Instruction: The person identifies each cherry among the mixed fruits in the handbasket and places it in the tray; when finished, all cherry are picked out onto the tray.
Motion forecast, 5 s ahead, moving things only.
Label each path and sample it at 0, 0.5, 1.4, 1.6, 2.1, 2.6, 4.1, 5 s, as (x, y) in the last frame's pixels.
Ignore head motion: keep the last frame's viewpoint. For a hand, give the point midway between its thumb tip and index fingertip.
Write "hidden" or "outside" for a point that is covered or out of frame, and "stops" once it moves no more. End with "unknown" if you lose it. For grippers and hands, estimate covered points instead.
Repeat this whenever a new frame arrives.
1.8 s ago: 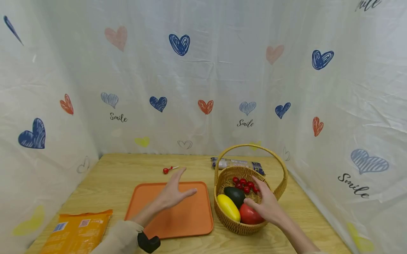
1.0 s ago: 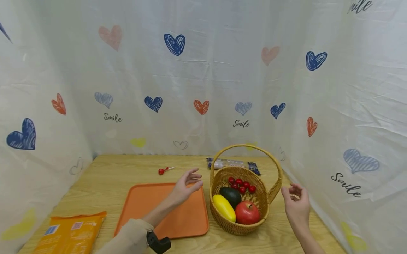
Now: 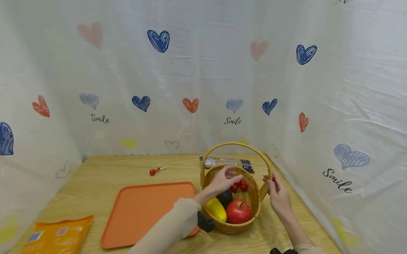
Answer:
red cherry: (244, 187) (244, 187) hidden hidden (247, 185) (241, 185) (190, 180) (179, 187)
left hand: (239, 173) (248, 174) (249, 193) (250, 193) (249, 187) (242, 185) (189, 179) (178, 187)

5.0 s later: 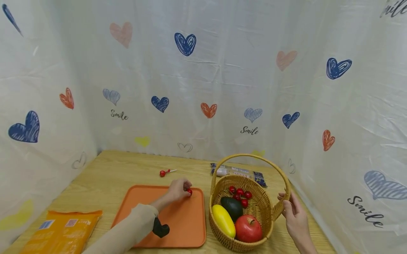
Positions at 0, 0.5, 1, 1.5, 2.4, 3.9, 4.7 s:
red cherry: (237, 197) (237, 197) (237, 197) (237, 197) hidden hidden (241, 207)
left hand: (189, 192) (189, 191) (203, 191) (226, 197) (243, 192) (244, 195) (245, 212)

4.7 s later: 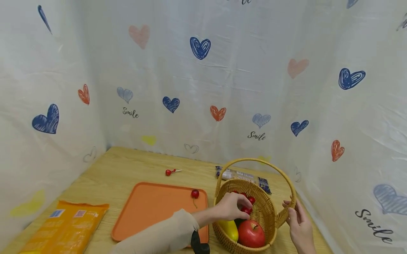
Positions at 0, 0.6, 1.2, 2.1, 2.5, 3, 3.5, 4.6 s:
red cherry: (246, 210) (211, 202) (178, 187) (175, 192) stops
left hand: (250, 216) (214, 204) (181, 187) (177, 194) (184, 188) (211, 193) (240, 202) (254, 199)

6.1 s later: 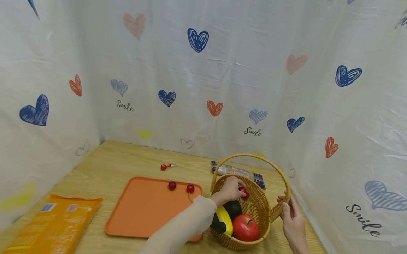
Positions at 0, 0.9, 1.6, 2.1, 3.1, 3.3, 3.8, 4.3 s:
red cherry: (243, 191) (234, 197) (191, 182) (162, 176) (142, 180) stops
left hand: (246, 194) (237, 199) (192, 183) (160, 177) (147, 177) (162, 174) (197, 182) (232, 196)

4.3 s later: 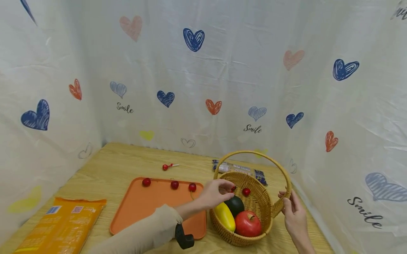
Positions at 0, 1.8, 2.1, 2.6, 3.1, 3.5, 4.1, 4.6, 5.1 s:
red cherry: hidden hidden hidden hidden (230, 201) (199, 203) (185, 210) (183, 214) (183, 216)

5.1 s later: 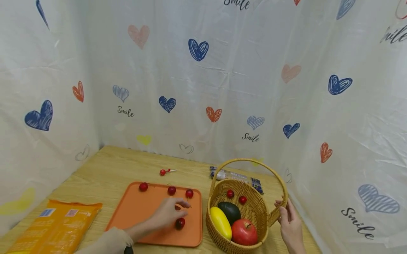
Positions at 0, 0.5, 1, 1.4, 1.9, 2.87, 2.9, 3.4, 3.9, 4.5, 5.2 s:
red cherry: (230, 194) (230, 194) hidden hidden hidden hidden hidden (239, 194) (237, 204) (213, 202) (166, 207)
left hand: (188, 213) (222, 210) (236, 200) (238, 194) (237, 191) (235, 195) (236, 194) (240, 197) (238, 207) (212, 203) (165, 208)

